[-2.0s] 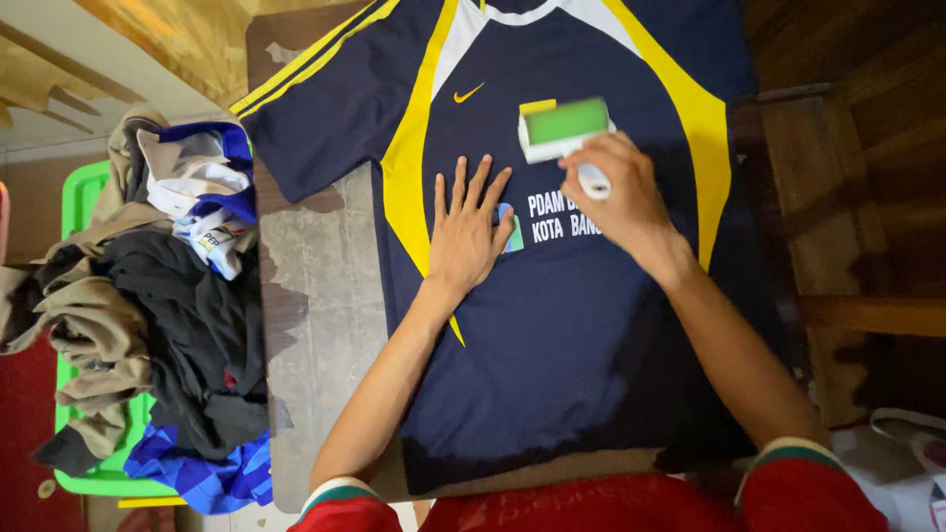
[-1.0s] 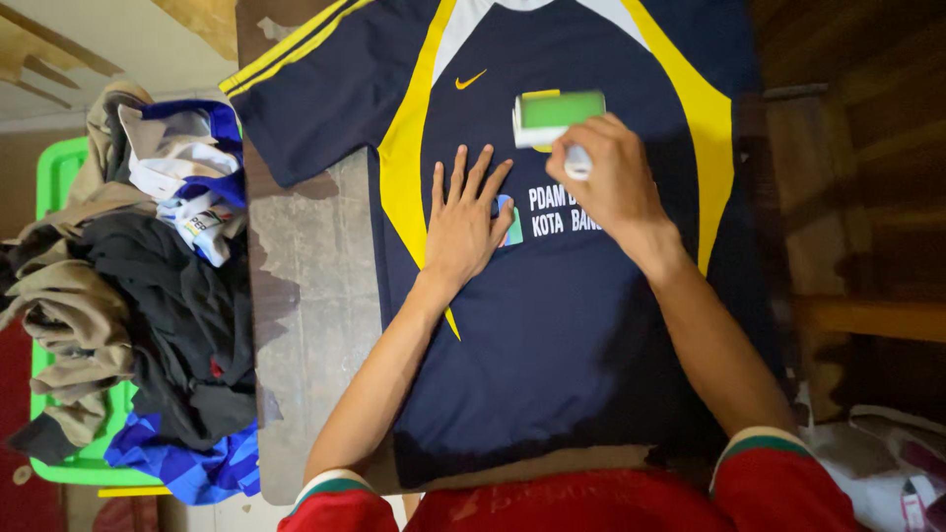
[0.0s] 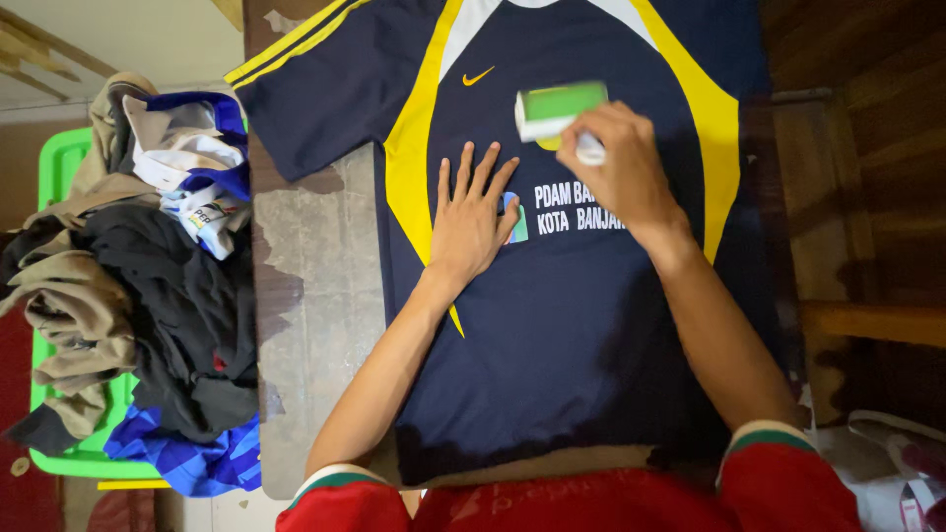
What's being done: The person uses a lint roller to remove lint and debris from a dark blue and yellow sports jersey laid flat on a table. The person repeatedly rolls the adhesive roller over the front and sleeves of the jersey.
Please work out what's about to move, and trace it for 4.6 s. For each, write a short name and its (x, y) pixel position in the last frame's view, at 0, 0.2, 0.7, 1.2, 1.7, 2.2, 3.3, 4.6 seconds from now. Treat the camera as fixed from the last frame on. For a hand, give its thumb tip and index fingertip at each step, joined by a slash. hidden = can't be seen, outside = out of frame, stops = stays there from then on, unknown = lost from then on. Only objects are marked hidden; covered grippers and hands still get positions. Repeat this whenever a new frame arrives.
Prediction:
green and white lint roller: (566, 118) (554, 65) (576, 182) (583, 219) (581, 216) (605, 326) (728, 273) (554, 267)
left hand: (517, 203)/(513, 159) (516, 202)/(513, 160) (517, 201)/(504, 154) (517, 204)/(513, 164) (532, 275)/(516, 218) (527, 303)/(515, 237) (537, 278)/(542, 228) (430, 275)/(425, 232)
right hand: (563, 137)/(573, 138) (545, 88)/(554, 89) (575, 192)/(587, 192) (577, 245)/(593, 240) (575, 246)/(582, 239) (604, 352)/(608, 340) (761, 267)/(771, 252) (576, 257)/(579, 250)

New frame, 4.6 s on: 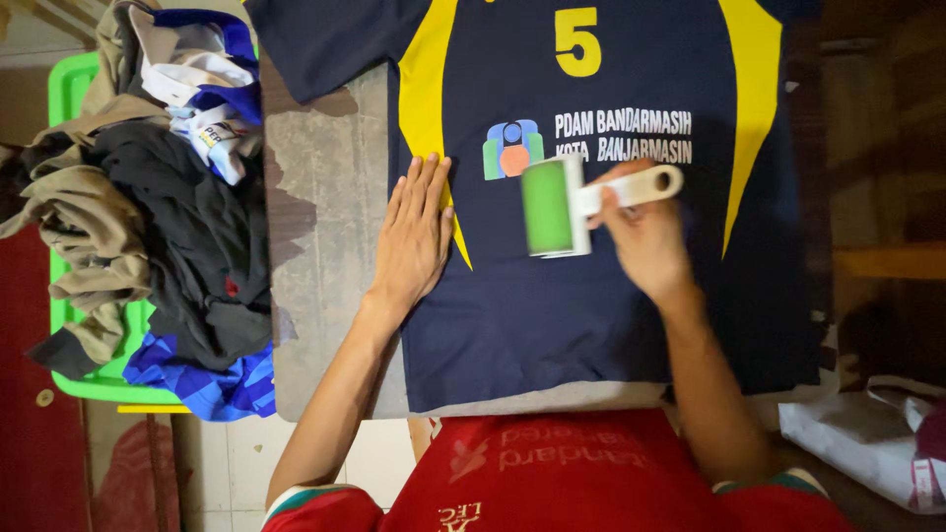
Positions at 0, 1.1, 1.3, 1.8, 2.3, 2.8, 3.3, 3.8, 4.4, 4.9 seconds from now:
green and white lint roller: (579, 201) (859, 314) (821, 336) (688, 281) (562, 350) (547, 348) (550, 358) (521, 303) (480, 215) (482, 213)
left hand: (448, 209)/(443, 161) (623, 327)/(654, 282) (625, 354)/(663, 314) (519, 288)/(524, 241) (456, 287)/(448, 239) (464, 303)/(449, 252) (462, 298)/(445, 249) (461, 303)/(435, 252) (407, 235)/(404, 203) (421, 199)/(404, 150)
right hand: (603, 191)/(607, 182) (909, 316)/(920, 315) (871, 344)/(878, 339) (720, 279)/(729, 272) (557, 406)/(562, 377) (557, 407)/(547, 376) (556, 409)/(547, 385) (555, 354)/(519, 328) (517, 268)/(475, 240) (515, 258)/(477, 234)

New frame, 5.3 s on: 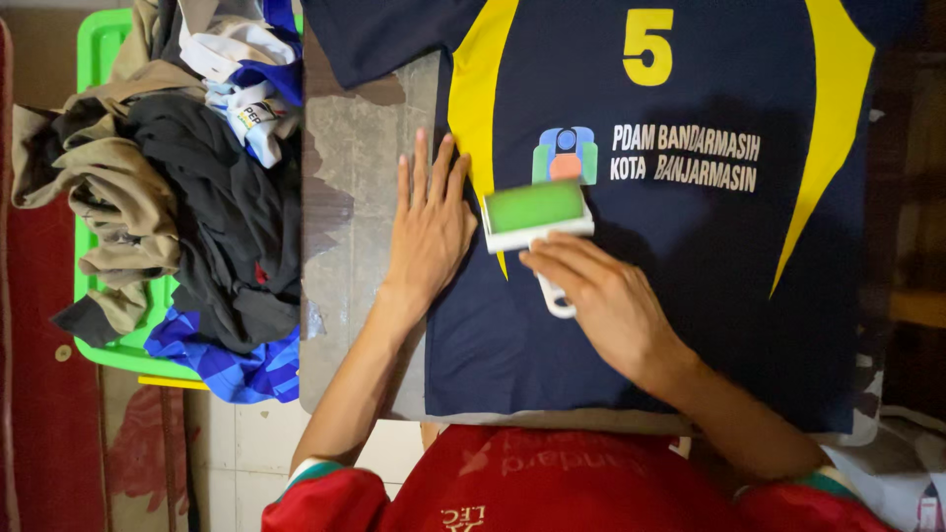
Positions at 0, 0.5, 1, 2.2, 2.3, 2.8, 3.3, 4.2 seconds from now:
green and white lint roller: (541, 231) (541, 249) (535, 226) (491, 85) (485, 122) (498, 53) (492, 135) (519, 193)
left hand: (464, 207)/(461, 157) (477, 193)/(470, 137) (442, 194)/(434, 141) stops
right hand: (567, 286)/(532, 256) (561, 295)/(532, 270) (587, 273)/(533, 251) (486, 138)/(469, 107) (481, 179)/(464, 149) (494, 106)/(476, 80) (507, 187)/(481, 160) (550, 243)/(509, 223)

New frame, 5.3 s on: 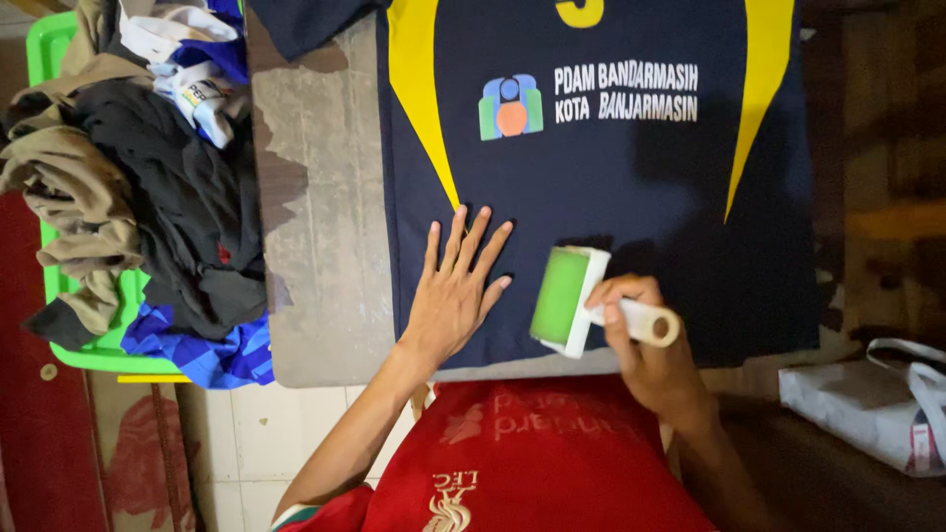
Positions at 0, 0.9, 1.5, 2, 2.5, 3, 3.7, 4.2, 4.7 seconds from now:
green and white lint roller: (588, 307) (755, 288) (563, 308) (748, 275) (628, 248) (596, 255) (745, 197) (554, 189) (604, 186)
left hand: (507, 278)/(507, 224) (579, 349)/(591, 268) (486, 276)/(504, 226) (502, 254)/(510, 207) (445, 249)/(459, 199) (472, 237)/(483, 194) (461, 212)/(467, 167) (430, 219)/(446, 165) (452, 209)/(455, 160)
right hand: (602, 308)/(602, 296) (807, 278)/(792, 280) (591, 299)/(584, 302) (795, 266)/(778, 269) (660, 238)/(643, 240) (625, 242)/(607, 244) (785, 179)/(778, 182) (576, 170)/(567, 172) (628, 173)/(622, 176)

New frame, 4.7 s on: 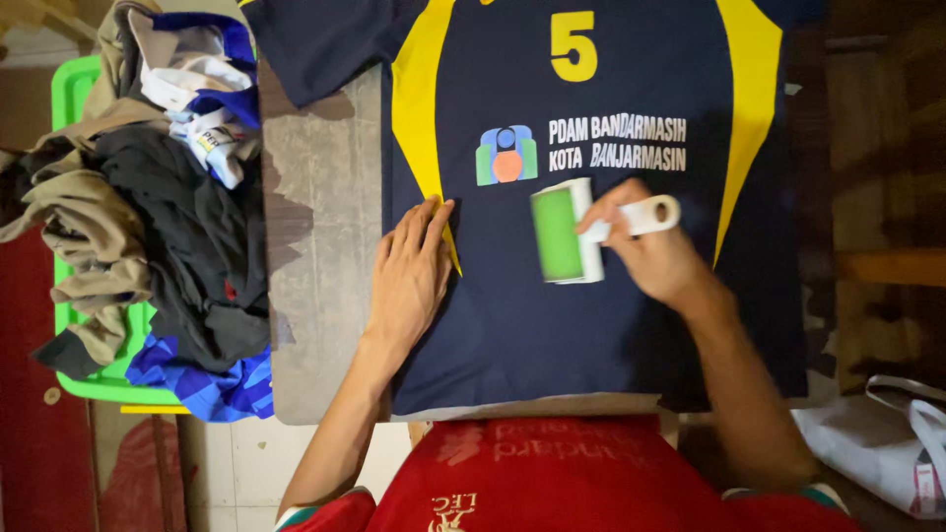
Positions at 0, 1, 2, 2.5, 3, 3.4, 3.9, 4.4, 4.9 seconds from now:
green and white lint roller: (587, 228) (630, 209) (695, 203) (575, 233) (487, 158) (487, 203) (474, 92) (542, 180) (638, 189)
dark blue and yellow sports jersey: (584, 142) (584, 142) (584, 142) (584, 142) (584, 142) (584, 142) (584, 142) (583, 134) (579, 164)
left hand: (443, 249)/(446, 204) (433, 231)/(440, 171) (485, 213)/(492, 165) (427, 183)/(422, 139) (421, 186)/(414, 140) (419, 185)/(413, 136) (418, 187)/(411, 140) (452, 184)/(448, 131) (477, 232)/(470, 183)
right hand: (609, 215)/(603, 218) (640, 198)/(641, 199) (714, 197)/(721, 198) (584, 281)/(569, 253) (513, 208)/(474, 177) (510, 257)/(476, 223) (490, 157)/(461, 119) (577, 241)/(543, 222) (632, 252)/(629, 231)

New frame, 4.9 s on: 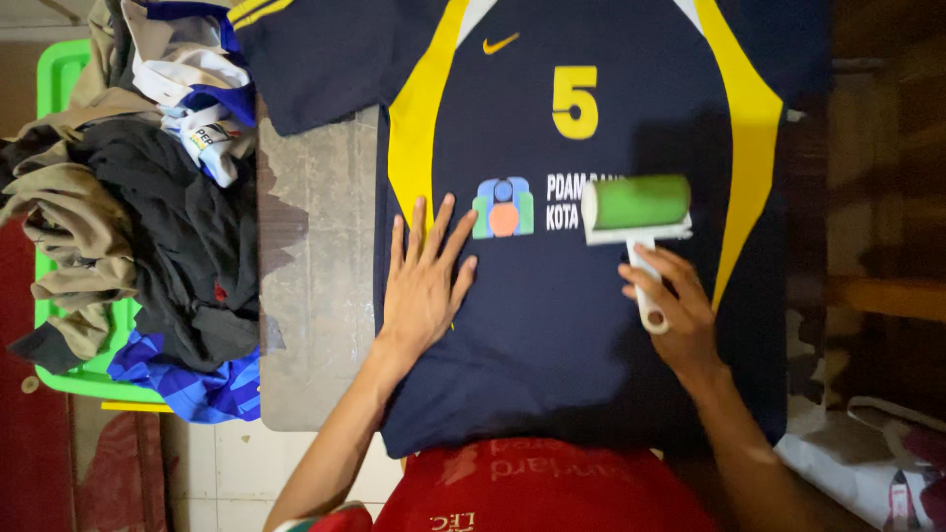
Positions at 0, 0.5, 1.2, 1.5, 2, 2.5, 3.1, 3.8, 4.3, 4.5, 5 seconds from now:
green and white lint roller: (639, 228) (562, 265) (482, 165) (480, 199) (469, 161) (491, 21) (496, 5) outside outside (508, 70) (526, 20)
left hand: (474, 262)/(469, 212) (429, 215)/(440, 163) (412, 182)/(404, 135) (415, 184)/(406, 134) (392, 146)/(397, 66) (438, 71)/(419, 6) (457, 44)/(451, 3) (465, 36)/outside (445, 27)/outside (443, 27)/outside (443, 29)/outside
right hand: (630, 289)/(627, 270) (577, 324)/(562, 300) (496, 229)/(470, 209) (488, 247)/(462, 235) (471, 211)/(448, 194) (486, 80)/(466, 57) (502, 56)/(485, 38) outside (537, 25)/outside (504, 116)/(486, 98) (523, 76)/(505, 55)

